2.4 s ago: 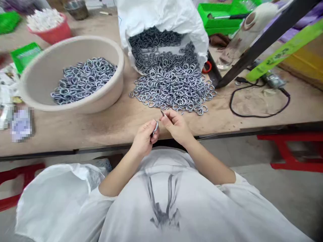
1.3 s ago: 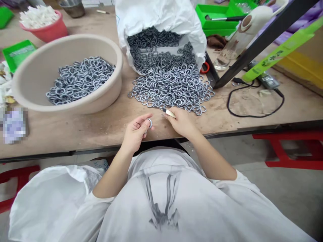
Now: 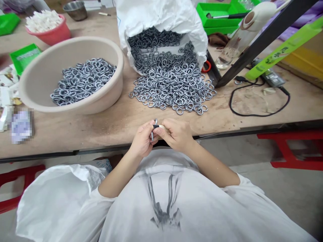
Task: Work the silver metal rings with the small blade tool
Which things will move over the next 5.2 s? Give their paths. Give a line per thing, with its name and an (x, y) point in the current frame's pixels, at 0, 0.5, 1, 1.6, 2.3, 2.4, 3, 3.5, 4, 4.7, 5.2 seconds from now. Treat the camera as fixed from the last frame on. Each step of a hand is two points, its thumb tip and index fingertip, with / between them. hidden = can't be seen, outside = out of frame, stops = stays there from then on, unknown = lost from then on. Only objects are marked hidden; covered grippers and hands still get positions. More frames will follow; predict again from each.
small blade tool with cream handle: (160, 126) (179, 112) (168, 120) (166, 127) (178, 106) (179, 106) (166, 126) (164, 130) (170, 108) (171, 103) (171, 111)
small bunch of silver metal rings: (153, 131) (143, 128) (158, 128) (157, 128) hidden hidden hidden hidden hidden hidden hidden
small bunch of silver metal rings: hidden hidden hidden hidden hidden hidden (158, 123) (156, 127) (162, 135) (161, 125) (161, 118)
left hand: (159, 121)/(153, 132) (146, 118)/(145, 123) (159, 120)/(158, 128) (158, 125)/(155, 133) (80, 65)/(83, 74) (88, 70)/(84, 81) (159, 119)/(157, 130) (157, 121)/(155, 132) (162, 132)/(163, 143) (154, 117)/(154, 119) (159, 114)/(162, 118)
right hand: (155, 127)/(163, 133) (175, 115)/(176, 116) (155, 129)/(161, 123) (161, 129)/(171, 135) (175, 108)/(177, 108) (175, 108)/(176, 109) (154, 133)/(161, 129) (159, 133)/(170, 137) (164, 108)/(168, 112) (172, 105)/(170, 102) (161, 115)/(161, 110)

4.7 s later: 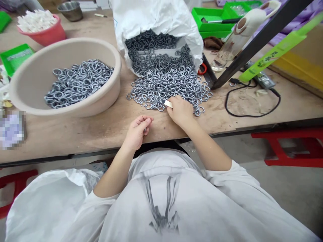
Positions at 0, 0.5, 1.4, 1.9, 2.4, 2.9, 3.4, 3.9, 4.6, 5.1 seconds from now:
small blade tool with cream handle: (169, 104) (169, 113) (168, 114) (163, 119) (166, 116) (164, 131) (167, 123) (163, 120) (164, 121) (159, 127)
small bunch of silver metal rings: (159, 127) (159, 120) (159, 124) (154, 123) (155, 128) (155, 130) (155, 121) (152, 123) (152, 134) (153, 126)
left hand: (152, 119)/(152, 121) (157, 116)/(160, 119) (161, 125)/(160, 118) (157, 122)/(157, 122) (157, 125)/(157, 132) (158, 129)/(157, 135) (155, 121)/(156, 129) (157, 120)/(154, 125) (159, 126)/(155, 135) (158, 125)/(152, 133)
right hand: (170, 106)/(168, 104) (159, 117)/(159, 111) (158, 116)/(159, 115) (155, 123)/(154, 120) (164, 119)/(165, 124) (158, 133)/(174, 137) (154, 125)/(160, 127) (151, 126)/(155, 122) (155, 124)/(155, 124) (155, 129)/(161, 133)

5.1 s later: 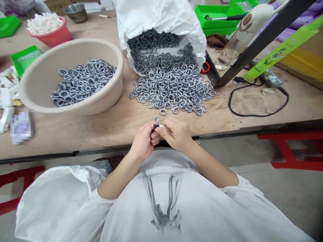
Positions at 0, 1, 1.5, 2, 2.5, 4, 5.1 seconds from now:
small blade tool with cream handle: (160, 126) (165, 115) (164, 116) (166, 119) (160, 128) (168, 120) (173, 108)
small bunch of silver metal rings: (155, 125) (146, 129) (155, 125) (155, 131) (153, 128) (155, 134) (151, 132)
left hand: (160, 124)/(154, 131) (149, 117)/(152, 124) (157, 119)/(154, 126) (159, 120)/(159, 129) (156, 119)/(153, 131) (161, 121)/(161, 132) (157, 124)/(156, 130)
right hand: (156, 128)/(162, 132) (157, 115)/(160, 123) (156, 120)/(154, 115) (158, 119)/(157, 121) (157, 129)/(165, 135) (159, 124)/(161, 124) (170, 110)/(174, 108)

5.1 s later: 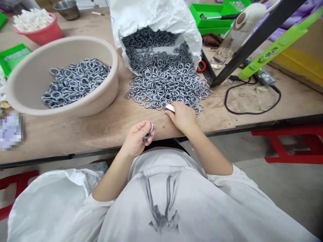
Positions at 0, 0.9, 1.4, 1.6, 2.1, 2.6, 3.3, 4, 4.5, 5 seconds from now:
small blade tool with cream handle: (170, 108) (158, 120) (157, 128) (160, 124) (166, 113) (162, 116) (155, 128) (148, 106) (156, 120) (151, 128)
small bunch of silver metal rings: (148, 132) (151, 134) (150, 132) (156, 140) (146, 130) (153, 131) (148, 134) (135, 131) (149, 130) (146, 131)
left hand: (154, 124)/(154, 130) (156, 121)/(154, 133) (155, 120)/(152, 133) (160, 128)/(155, 141) (147, 116)/(152, 123) (156, 121)/(155, 131) (151, 118)/(150, 131) (138, 120)/(139, 118) (149, 119)/(150, 128) (148, 117)/(147, 129)
right hand: (167, 110)/(171, 108) (154, 124)/(155, 123) (151, 131)/(163, 136) (163, 109)/(169, 117) (154, 114)/(159, 122) (153, 120)/(157, 124) (148, 131)/(160, 136) (149, 107)/(149, 108) (147, 121)/(148, 119) (146, 133)/(156, 136)

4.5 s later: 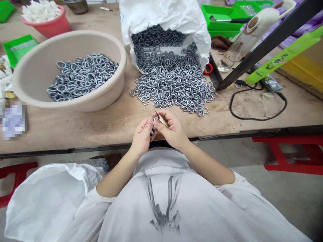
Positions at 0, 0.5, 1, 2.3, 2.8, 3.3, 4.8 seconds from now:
small blade tool with cream handle: (161, 119) (156, 127) (151, 103) (156, 126) (154, 129) (154, 103) (153, 127)
small bunch of silver metal rings: (153, 129) (150, 130) (139, 131) (147, 130) (146, 133) hidden hidden
left hand: (154, 118)/(154, 127) (154, 116)/(151, 127) (145, 120)/(144, 127) (150, 119)/(148, 127) (150, 121)/(149, 130) (89, 66)/(85, 73) (145, 114)/(146, 134)
right hand: (153, 120)/(153, 118) (151, 132)/(160, 135) (148, 107)/(150, 103) (150, 128)/(158, 132) (148, 130)/(160, 135) (148, 108)/(150, 104) (150, 129)/(160, 134)

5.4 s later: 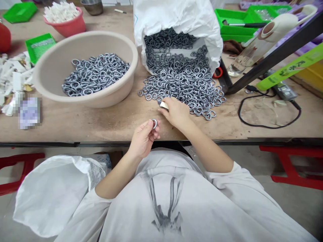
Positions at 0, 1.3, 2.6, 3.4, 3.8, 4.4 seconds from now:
small blade tool with cream handle: (164, 105) (166, 121) (154, 116) (161, 123) (158, 128) (164, 104)
small bunch of silver metal rings: (154, 124) (155, 128) (142, 125) (155, 126) (153, 125) (149, 130)
left hand: (154, 119)/(157, 123) (160, 118)/(156, 130) (144, 112)/(142, 120) (156, 121)/(153, 132) (154, 120)/(151, 130) (153, 124)/(156, 125)
right hand: (161, 109)/(163, 105) (159, 124)/(162, 126) (150, 120)/(150, 115) (154, 126)/(156, 122) (154, 131)/(164, 137) (166, 107)/(166, 105)

